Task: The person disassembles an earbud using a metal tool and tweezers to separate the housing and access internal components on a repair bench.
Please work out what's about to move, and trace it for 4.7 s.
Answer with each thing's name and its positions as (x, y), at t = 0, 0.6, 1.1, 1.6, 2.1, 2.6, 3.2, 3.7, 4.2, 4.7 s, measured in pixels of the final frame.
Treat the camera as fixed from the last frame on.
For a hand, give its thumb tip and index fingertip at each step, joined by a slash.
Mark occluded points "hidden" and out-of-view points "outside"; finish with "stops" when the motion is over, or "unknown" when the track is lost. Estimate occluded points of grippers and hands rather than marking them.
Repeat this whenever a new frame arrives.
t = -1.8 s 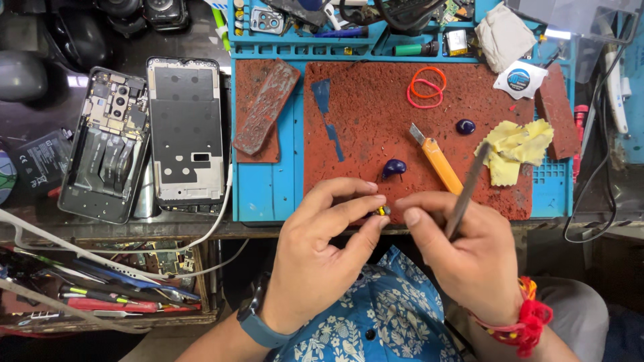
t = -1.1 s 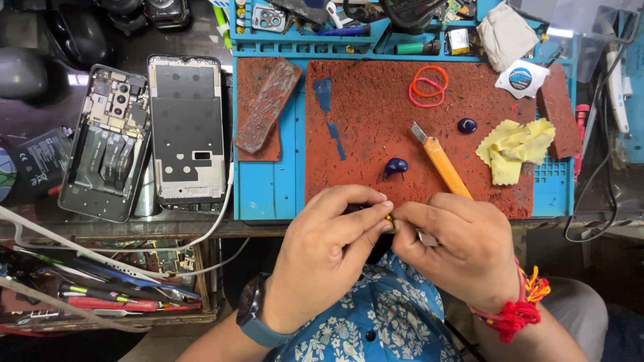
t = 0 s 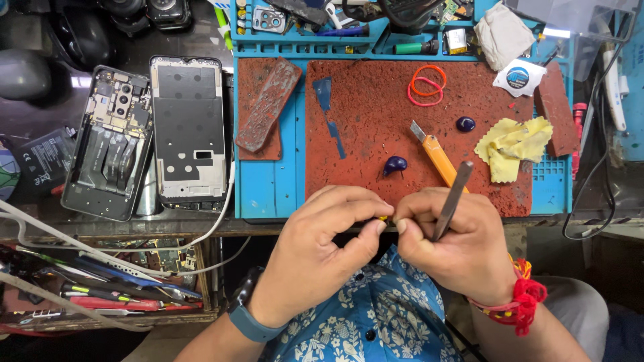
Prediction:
metal tweezers: (452, 202) (435, 207) (515, 192) (490, 176) (546, 148) (551, 225) (472, 251) (467, 237) (464, 242) (464, 241)
opened blue earbud with yellow battery: (385, 219) (390, 221) (378, 224) (377, 223) (378, 219) (369, 217) (376, 223) (374, 231) stops
tiny dark scrap of earbud padding: hidden hidden (430, 206) (457, 181) (483, 157) stops
left hand: (380, 233)/(385, 211) (387, 234)/(388, 212) (372, 237)/(376, 217) (370, 233)/(378, 215) (368, 227)/(378, 209) (358, 220)/(371, 207) (368, 230)/(377, 214) (368, 236)/(379, 224) stops
right hand: (404, 226)/(405, 222) (400, 220)/(404, 213) (439, 212)/(441, 203) (485, 193)/(485, 168) (511, 175)/(529, 176) (569, 234)/(532, 226) (415, 240)/(440, 219) (415, 240)/(436, 225) (411, 242)/(433, 234) (413, 241)/(431, 235)

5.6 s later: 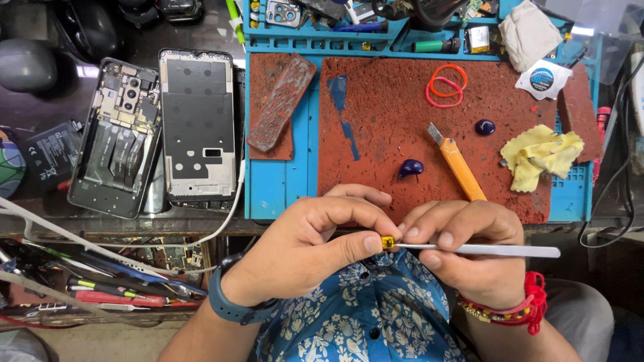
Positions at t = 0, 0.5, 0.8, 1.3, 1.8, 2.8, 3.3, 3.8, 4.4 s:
metal tweezers: (477, 249) (475, 250) (478, 250) (504, 244) (492, 235) (530, 217) (468, 257) (462, 280) (423, 237)
opened blue earbud with yellow battery: (387, 244) (390, 247) (392, 243) (395, 239) (392, 236) (394, 233) (399, 233) (406, 243) (407, 233)
left hand: (378, 247)/(393, 239) (382, 252)/(392, 245) (381, 249)/(396, 236) (385, 245)/(400, 233) (383, 241)/(396, 229) (386, 244)/(397, 228) (396, 251)/(396, 227) (401, 255)/(405, 235) (400, 250)/(402, 228)
right hand: (427, 258)/(447, 244) (423, 264)/(445, 250) (427, 261)/(445, 252) (440, 250)/(446, 245) (431, 247)/(440, 235) (469, 239)/(474, 228) (413, 244)/(417, 222) (418, 252)/(423, 233) (416, 241)/(423, 232)

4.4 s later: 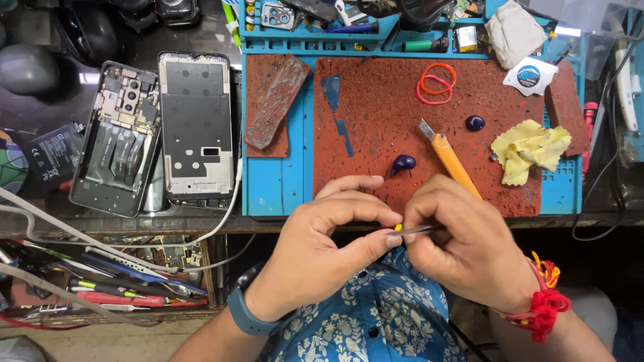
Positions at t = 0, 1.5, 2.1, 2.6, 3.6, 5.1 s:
metal tweezers: (415, 231) (403, 263) (421, 250) (462, 196) (479, 195) (466, 206)
opened blue earbud with yellow battery: (399, 228) (399, 216) (402, 216) (406, 215) (407, 230) (407, 233)
left hand: (392, 244)/(393, 223) (393, 214)/(397, 211) (395, 232)/(402, 212) (398, 230)/(403, 205) (410, 249)/(414, 224) (402, 239)/(406, 220)
right hand: (408, 236)/(414, 226) (396, 220)/(412, 204) (415, 214)/(419, 206) (420, 217)/(424, 217) (426, 230)/(425, 228) (422, 229)/(422, 232)

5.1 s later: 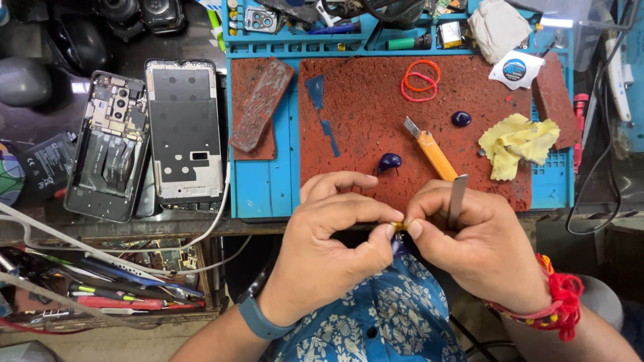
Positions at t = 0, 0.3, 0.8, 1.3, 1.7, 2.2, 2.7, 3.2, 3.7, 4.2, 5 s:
metal tweezers: (456, 203) (464, 204) (467, 207) (460, 217) (456, 237) (432, 263) (436, 254) (438, 231) (439, 233) (432, 235) (456, 224)
opened blue earbud with yellow battery: (397, 231) (396, 226) (395, 229) (395, 224) (392, 224) (382, 219) (391, 222) (396, 226) (401, 231) (399, 237) (408, 251)
left hand: (390, 237)/(394, 218) (384, 234)/(392, 210) (389, 242)/(393, 224) (395, 242)/(398, 210) (382, 235)/(385, 219) (375, 229)/(373, 203) (384, 230)/(387, 210) (392, 231)/(394, 215) (392, 240)/(394, 224) (395, 251)/(396, 228) (394, 265)/(404, 240)
right hand: (413, 227)/(414, 231) (415, 226)/(418, 228) (418, 225)/(420, 227) (412, 230)/(415, 229) (411, 230)/(414, 220) (406, 230)/(407, 217) (414, 240)/(408, 217) (408, 224)/(407, 209) (415, 240)/(418, 226) (409, 248)/(408, 235) (422, 262)/(417, 257)

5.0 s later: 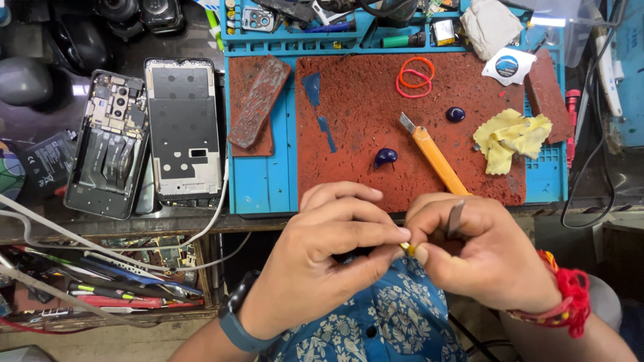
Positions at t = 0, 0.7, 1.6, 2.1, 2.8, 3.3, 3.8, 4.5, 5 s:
metal tweezers: (454, 220) (445, 280) (489, 291) (460, 291) (462, 286) (471, 289) (479, 290) (474, 288) (473, 287)
opened blue earbud with yellow battery: (406, 247) (394, 227) (385, 224) (381, 218) stops
left hand: (392, 261)/(402, 236) (388, 251)/(387, 234) (385, 243)/(372, 238) (382, 239)/(372, 232) (383, 238)/(373, 232) (383, 238)/(375, 230) (380, 238)/(375, 230) stops
right hand: (421, 258)/(416, 254) (409, 254)/(411, 236) (431, 268)/(465, 267) (403, 259)/(435, 260) (406, 253)/(436, 251) (413, 258)/(438, 251) stops

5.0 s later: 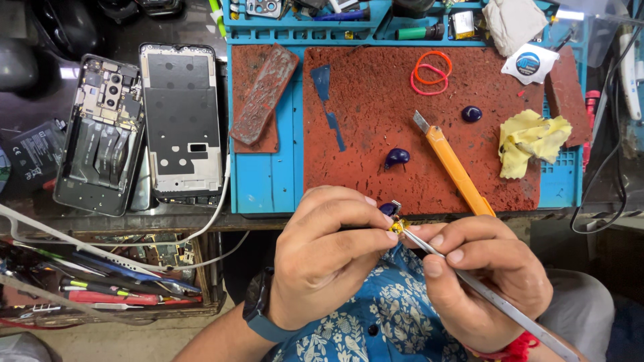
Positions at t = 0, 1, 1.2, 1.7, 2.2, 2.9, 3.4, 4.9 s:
metal tweezers: (489, 294) (545, 271) (534, 283) (476, 285) (475, 286) (475, 289) (477, 287) (532, 277)
opened blue earbud with yellow battery: (394, 220) (402, 251) (405, 255) (413, 261) (420, 269) (420, 272) (415, 252) (410, 197)
left hand: (388, 242)/(389, 237) (391, 263)/(390, 245) (395, 266)/(395, 249) (405, 271)/(409, 255) (411, 276)/(412, 261) (409, 286)/(403, 273) (405, 265)/(405, 256) (383, 203)/(383, 185)
right hand: (429, 259)/(458, 255) (514, 255)/(502, 240) (499, 249)/(481, 234) (426, 254)/(428, 242) (430, 255)/(431, 249) (428, 267)/(437, 268) (426, 254)/(438, 238) (474, 207)/(459, 184)

